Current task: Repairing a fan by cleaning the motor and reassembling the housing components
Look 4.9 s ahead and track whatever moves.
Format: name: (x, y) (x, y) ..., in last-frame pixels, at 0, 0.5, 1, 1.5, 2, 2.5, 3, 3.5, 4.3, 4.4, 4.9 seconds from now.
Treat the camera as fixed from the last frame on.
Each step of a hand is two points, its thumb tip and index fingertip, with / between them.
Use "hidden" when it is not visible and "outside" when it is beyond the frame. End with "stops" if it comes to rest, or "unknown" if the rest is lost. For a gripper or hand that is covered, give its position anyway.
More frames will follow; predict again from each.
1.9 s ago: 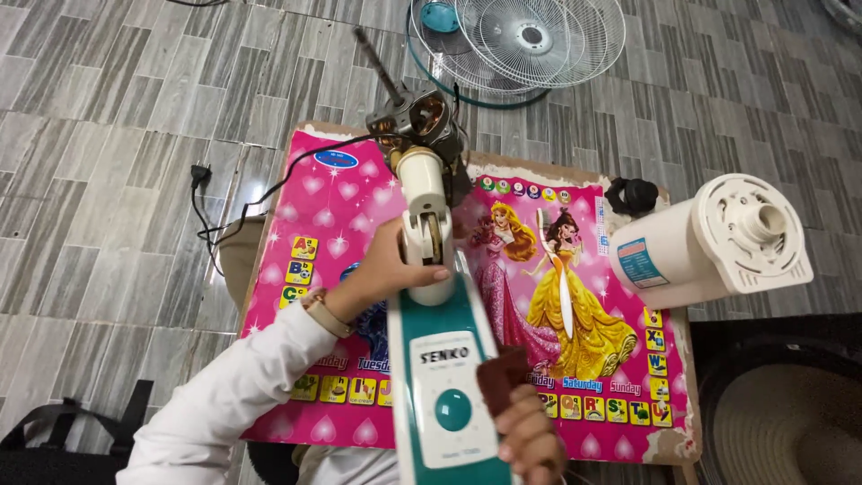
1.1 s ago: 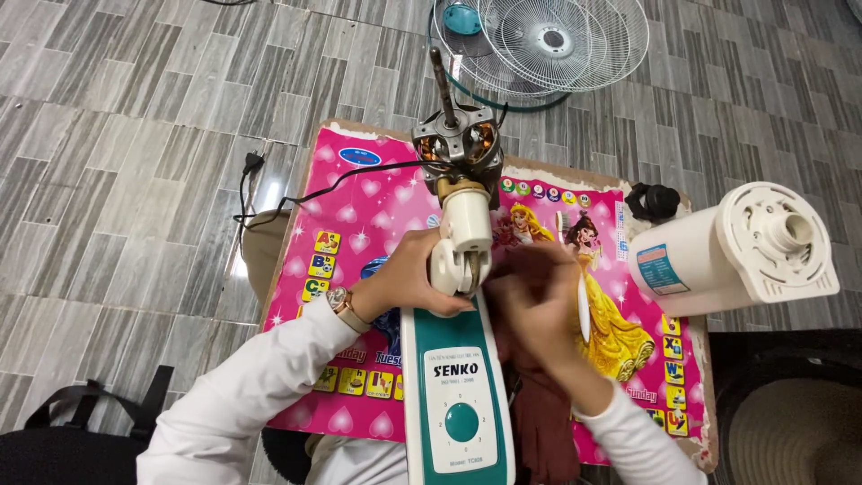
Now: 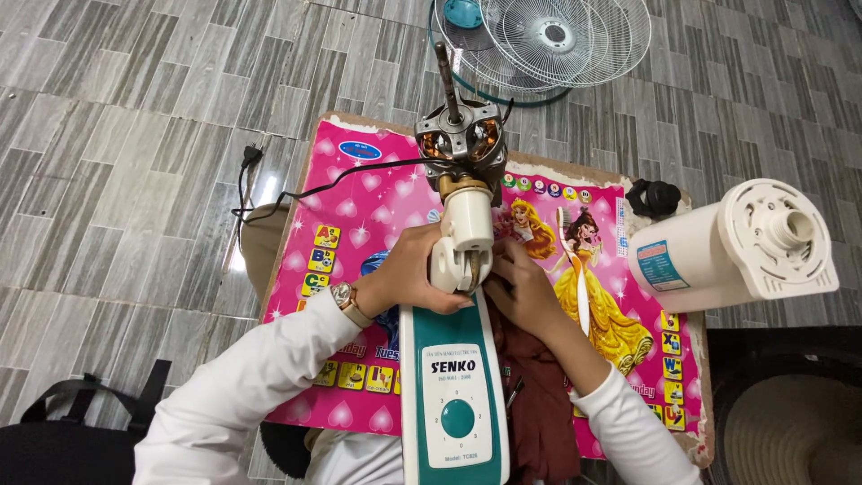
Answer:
white and teal Senko fan body with exposed motor: (455, 294) (454, 294) (454, 295) (453, 290) (453, 286) (454, 289) (474, 275) (471, 268) (469, 275) stops
maroon cloth: (537, 397) (544, 434) (542, 441) (564, 348) stops
blue and yellow screwdriver: hidden (512, 432) (512, 432) (526, 439) (540, 447) (626, 257) (619, 268) stops
left hand: (467, 302)/(458, 253) (468, 307)/(464, 251) (469, 308)/(463, 252) (469, 303)/(459, 251) (467, 296)/(455, 250) (468, 303)/(458, 249) (493, 284)/(468, 239) (480, 266)/(469, 215) (400, 411)/(393, 403) (381, 414)/(360, 405) (377, 309)/(386, 296)
right hand: (487, 285)/(481, 269) (508, 344)/(479, 333) (508, 364)/(483, 356) (520, 459)/(516, 439) (577, 419)/(571, 417) (636, 302)/(639, 296) (605, 327)/(612, 306) (473, 461)/(454, 421) outside/(438, 422) outside/(438, 424) (441, 475)/(439, 426)

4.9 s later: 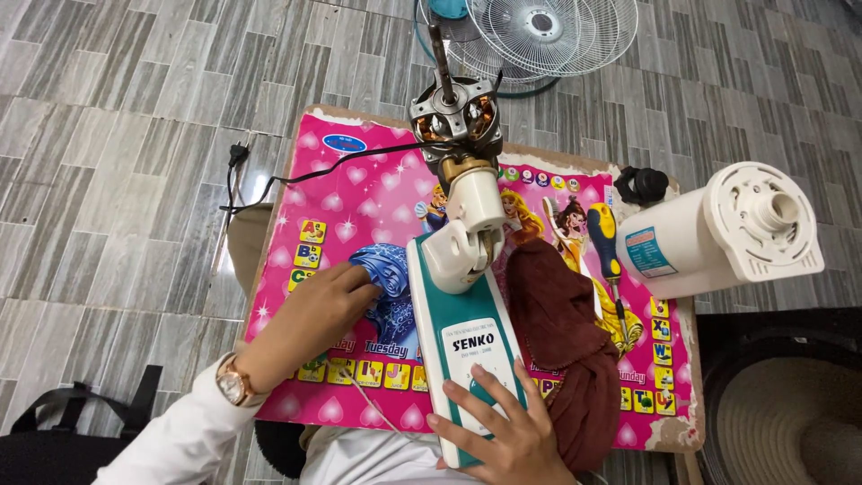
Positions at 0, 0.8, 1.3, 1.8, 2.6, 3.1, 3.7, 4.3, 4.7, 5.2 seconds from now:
white and teal Senko fan body with exposed motor: (458, 269) (481, 265) (543, 261) (543, 258) (540, 260) (541, 258) (538, 259) (537, 259) (537, 259) (527, 250)
bunch of small dark screws: hidden hidden hidden hidden (394, 201) (404, 198) (357, 167) stops
left hand: (368, 303)/(376, 289) (381, 208)/(382, 206) (428, 266)/(429, 248) (471, 280)/(478, 240) (393, 221)/(393, 215) (399, 195)/(394, 201) (368, 171)/(364, 167) (339, 165)/(363, 149) (360, 171)/(373, 152) (539, 179)/(523, 182)
right hand: (435, 465)/(431, 417) (453, 471)/(466, 407) (560, 424)/(585, 364) (561, 424)/(581, 363) (560, 426)/(580, 362) (560, 427)/(580, 362) (562, 427)/(581, 361) (558, 430)/(578, 361) (558, 435)/(584, 360) (496, 387)/(560, 336)

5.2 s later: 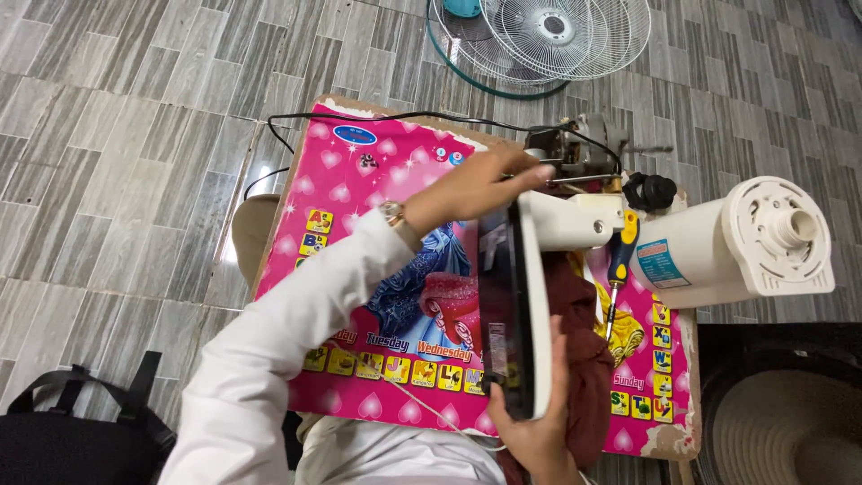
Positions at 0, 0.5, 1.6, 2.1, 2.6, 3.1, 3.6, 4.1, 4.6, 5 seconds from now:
white and teal Senko fan body with exposed motor: (532, 249) (505, 234) (479, 231) (479, 225) (491, 221) (486, 216) (488, 206) (491, 206) (492, 218) (489, 218)
maroon cloth: (579, 350) (579, 350) (579, 350) (557, 374) (552, 388) (550, 364) (548, 323) (548, 323) (548, 323) (549, 357)
left hand: (548, 178)/(531, 181) (559, 238)/(538, 189) (500, 239)/(480, 176) (504, 237)/(483, 176) (517, 237)/(488, 167) (512, 225)/(489, 163) (516, 206)/(494, 141) (513, 204)/(493, 141) (515, 226)/(492, 165) (516, 231)/(491, 169)
right hand: (494, 385)/(561, 336) (440, 402)/(473, 342) (408, 432)/(406, 362) (544, 286)/(549, 264) (524, 283)/(511, 260) (567, 270)/(563, 239) (466, 331)/(451, 299) (497, 440)/(454, 395) (520, 345)/(517, 343) (534, 276)/(541, 244)

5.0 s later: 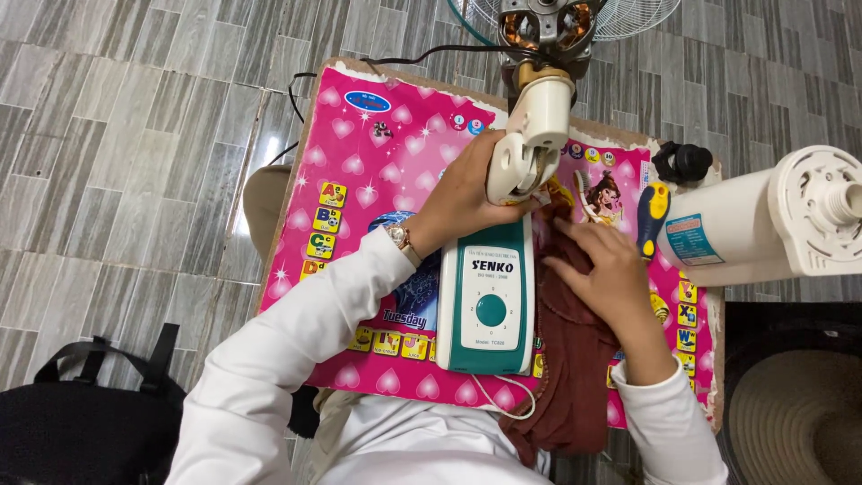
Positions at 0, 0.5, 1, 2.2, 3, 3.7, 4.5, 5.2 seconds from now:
maroon cloth: (568, 337) (544, 333) (557, 372) (556, 351) (552, 379) (553, 373) (538, 306) (536, 318)
left hand: (538, 207)/(513, 139) (506, 170)/(513, 136) (528, 203)/(509, 138) (526, 206)/(508, 138) (524, 202)/(510, 140) (521, 196)/(508, 137) (512, 187)/(510, 144) (519, 188)/(508, 138)
right hand: (554, 253)/(563, 220) (493, 338)/(469, 326) (510, 276)/(501, 256) (532, 205)/(524, 197) (530, 263)/(513, 238) (518, 255)/(504, 239) (506, 314)/(478, 289) (484, 346)/(465, 321)

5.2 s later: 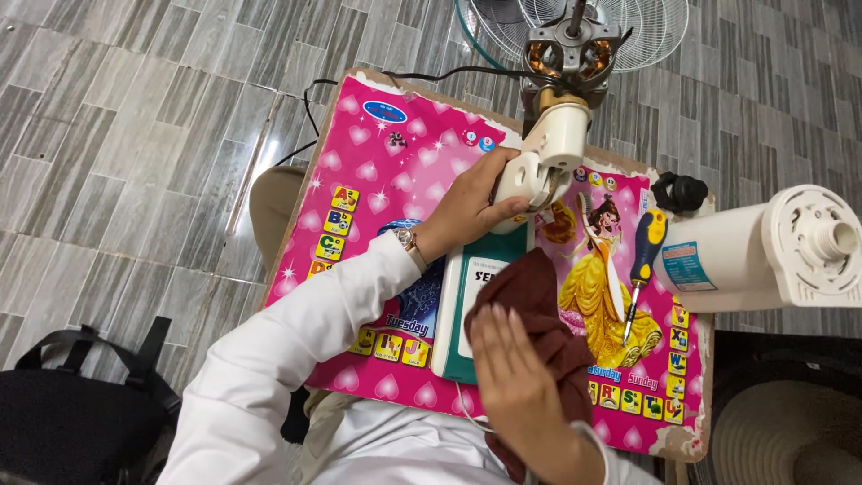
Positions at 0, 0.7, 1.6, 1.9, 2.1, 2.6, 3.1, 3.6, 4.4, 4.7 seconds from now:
maroon cloth: (541, 330) (536, 348) (546, 390) (545, 391) (542, 375) (546, 390) (548, 384) (538, 352) (548, 377) (540, 351)
right hand: (489, 355)/(472, 329) (469, 296)/(456, 288) (467, 274)/(452, 276) (460, 282)/(453, 288) (458, 307)/(448, 324) (466, 280)/(454, 293) (466, 284)/(455, 295) (462, 317)/(452, 322) (466, 303)/(455, 310) (463, 335)/(450, 346)

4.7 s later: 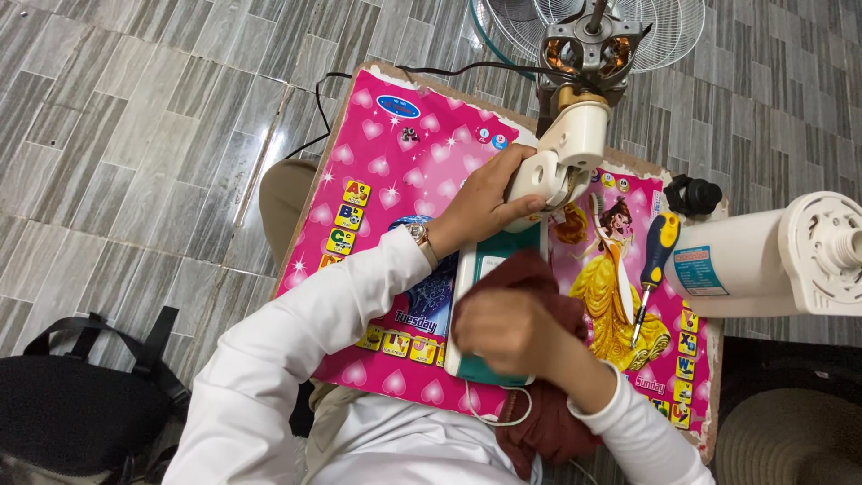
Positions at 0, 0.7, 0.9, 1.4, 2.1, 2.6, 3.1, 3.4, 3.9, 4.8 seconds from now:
maroon cloth: (545, 350) (553, 392) (544, 335) (525, 311) (565, 321) (547, 353) (528, 354) (554, 377) (556, 362) (554, 359)
left hand: (547, 200)/(539, 155) (515, 171)/(536, 161) (541, 215)/(536, 159) (537, 232)/(535, 160) (537, 229)/(534, 162) (540, 231)/(536, 163) (532, 234)/(539, 161) (533, 229)/(534, 159) (539, 232)/(538, 156) (540, 231)/(538, 157)
right hand: (468, 332)/(455, 343) (469, 278)/(455, 253) (471, 330)/(449, 323) (477, 380)/(448, 360) (486, 333)/(464, 307) (508, 436)/(483, 403) (458, 411)/(432, 390) (493, 297)/(478, 285) (540, 258)/(537, 254) (537, 279)/(524, 275)

